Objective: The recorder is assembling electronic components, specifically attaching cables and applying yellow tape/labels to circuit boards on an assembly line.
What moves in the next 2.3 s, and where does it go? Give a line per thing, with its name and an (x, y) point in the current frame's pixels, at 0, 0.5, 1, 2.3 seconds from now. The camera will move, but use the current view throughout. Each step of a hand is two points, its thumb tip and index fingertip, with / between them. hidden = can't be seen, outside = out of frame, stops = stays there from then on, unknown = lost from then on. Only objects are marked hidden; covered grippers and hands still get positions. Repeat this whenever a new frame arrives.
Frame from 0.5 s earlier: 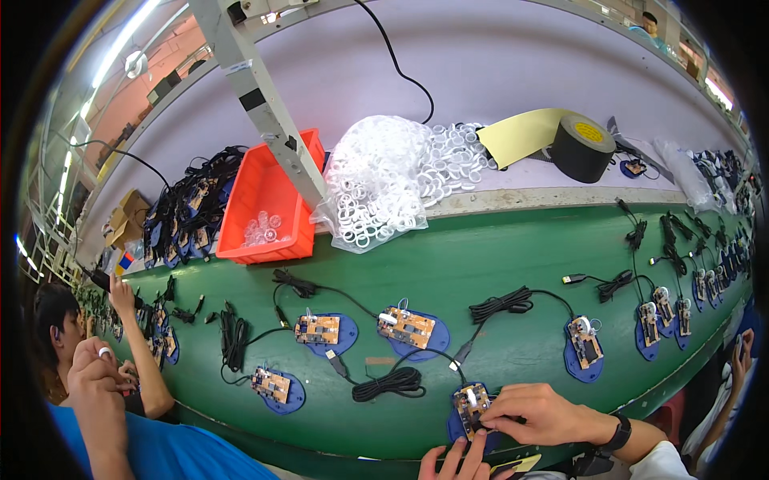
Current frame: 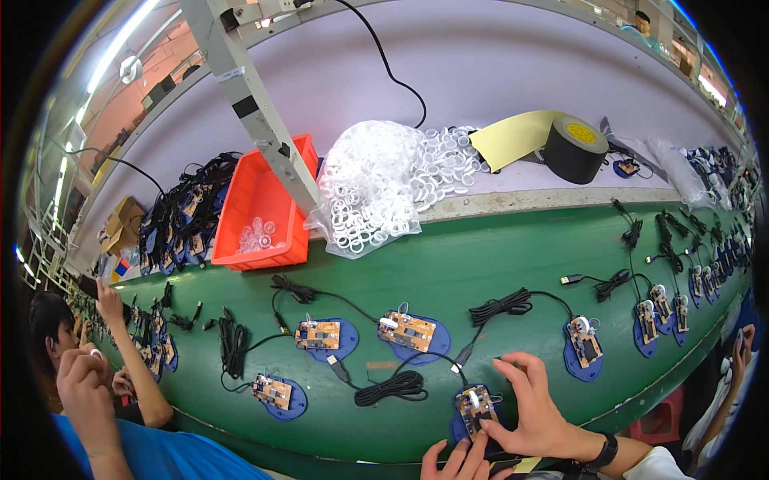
blue mouse base with circuit board and cable: (476, 413) (478, 416) (546, 400) (582, 365)
black tape strip with yellow backing: (517, 464) (517, 464) (517, 464) (491, 443)
left hand: (507, 470)/(482, 452) (508, 468)/(481, 459) (516, 467)/(493, 465) (449, 433)/(443, 446)
right hand: (484, 423)/(492, 372) (496, 428)/(488, 386) (529, 387)/(527, 376) (486, 444)/(480, 429)

